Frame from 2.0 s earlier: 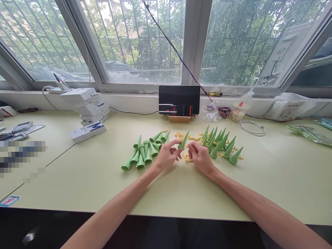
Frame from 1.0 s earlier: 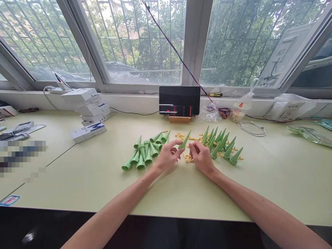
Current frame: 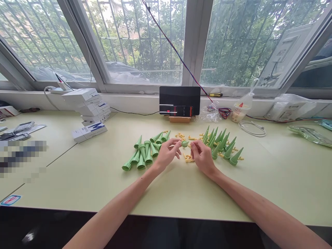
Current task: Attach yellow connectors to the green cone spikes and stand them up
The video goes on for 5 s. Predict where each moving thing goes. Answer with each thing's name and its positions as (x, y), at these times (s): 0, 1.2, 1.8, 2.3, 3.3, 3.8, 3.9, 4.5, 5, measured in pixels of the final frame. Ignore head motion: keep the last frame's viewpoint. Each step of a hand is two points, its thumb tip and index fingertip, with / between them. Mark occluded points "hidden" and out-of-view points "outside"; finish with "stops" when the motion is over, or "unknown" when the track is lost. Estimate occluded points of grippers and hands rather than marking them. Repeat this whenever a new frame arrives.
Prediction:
green cone spike: (185, 144) (183, 151) (183, 150) (184, 143) (182, 147) (182, 150) (182, 150) (184, 146) (185, 145)
left hand: (183, 142)/(183, 143) (185, 148)/(185, 143) (185, 148)/(186, 144) (184, 147)/(186, 140) (181, 142)/(182, 156) (183, 144)/(184, 153) (184, 145)/(183, 153) (185, 150)/(185, 152) (184, 150)/(186, 148)

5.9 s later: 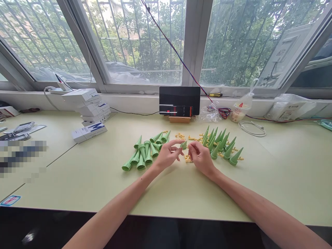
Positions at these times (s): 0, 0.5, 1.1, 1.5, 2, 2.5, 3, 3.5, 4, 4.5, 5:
left hand: (185, 148)/(186, 143) (184, 143)/(182, 149) (185, 147)/(183, 146) (186, 151)/(184, 144) (186, 152)/(185, 143) (184, 151)/(186, 144) (184, 150)/(186, 145) (186, 153)/(186, 148) (186, 153)/(181, 159) (182, 143)/(180, 143) (185, 147)/(185, 150)

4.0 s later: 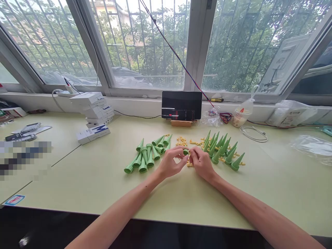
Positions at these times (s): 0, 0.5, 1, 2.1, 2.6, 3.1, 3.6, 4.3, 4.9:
left hand: (188, 157)/(183, 163) (184, 146)/(182, 146) (187, 151)/(187, 154) (186, 146)/(185, 147) (185, 149)/(185, 151) (186, 153)/(187, 148) (186, 153)/(189, 149) (185, 145)/(186, 158) (185, 151)/(185, 154)

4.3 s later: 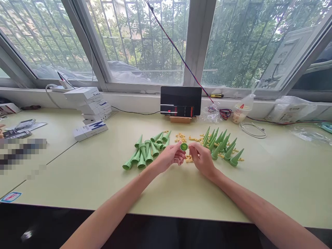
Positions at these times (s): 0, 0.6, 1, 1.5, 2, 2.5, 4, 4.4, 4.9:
left hand: (183, 141)/(185, 154) (184, 147)/(184, 150) (183, 148)/(183, 151) (185, 150)/(186, 152) (185, 151)/(188, 151) (188, 147)/(186, 142) (187, 152)/(188, 139) (184, 142)/(183, 154) (186, 149)/(183, 155)

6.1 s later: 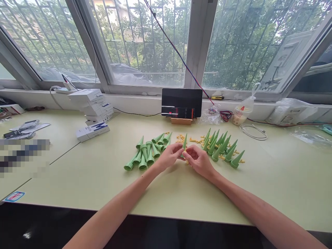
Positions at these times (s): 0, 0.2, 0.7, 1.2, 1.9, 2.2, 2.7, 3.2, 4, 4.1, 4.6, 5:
green cone spike: (185, 145) (184, 145) (185, 147) (180, 144) (176, 153) (177, 160) stops
small yellow connector: (185, 150) (185, 151) (186, 150) (182, 147) (180, 158) stops
small yellow connector: hidden hidden hidden hidden hidden hidden (186, 159) (184, 160) (186, 157) (186, 156) (188, 148) (186, 150)
left hand: (187, 149)/(187, 151) (187, 149)/(185, 153) (188, 150)/(185, 155) (183, 145)/(182, 147) (178, 152)/(179, 151) (178, 145)/(177, 149) (184, 148)/(184, 152) (181, 147)/(183, 144) (181, 148)/(184, 144) (182, 148)/(185, 145) (186, 154)/(189, 153) (185, 153)/(188, 153)
right hand: (184, 153)/(186, 155) (184, 153)/(186, 154) (185, 154)/(186, 155) (188, 149)/(187, 149) (190, 149)/(190, 150) (191, 147)/(192, 151) (190, 150)/(189, 151) (185, 161)/(189, 162) (187, 158)/(189, 162) (187, 156)/(189, 161) (190, 150)/(188, 153) (188, 152)/(187, 153)

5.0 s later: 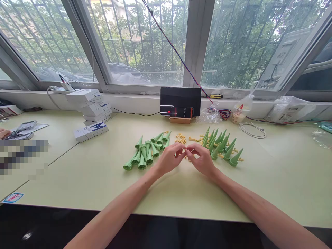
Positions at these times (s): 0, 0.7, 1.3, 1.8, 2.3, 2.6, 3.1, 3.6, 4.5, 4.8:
left hand: (184, 152)/(187, 152) (186, 153)/(186, 155) (184, 149)/(186, 152) (184, 147)/(185, 151) (184, 148)/(184, 153) (184, 147)/(183, 152) (180, 144)/(179, 150) (180, 150)/(179, 155) (184, 151)/(179, 155) (182, 152)/(179, 156)

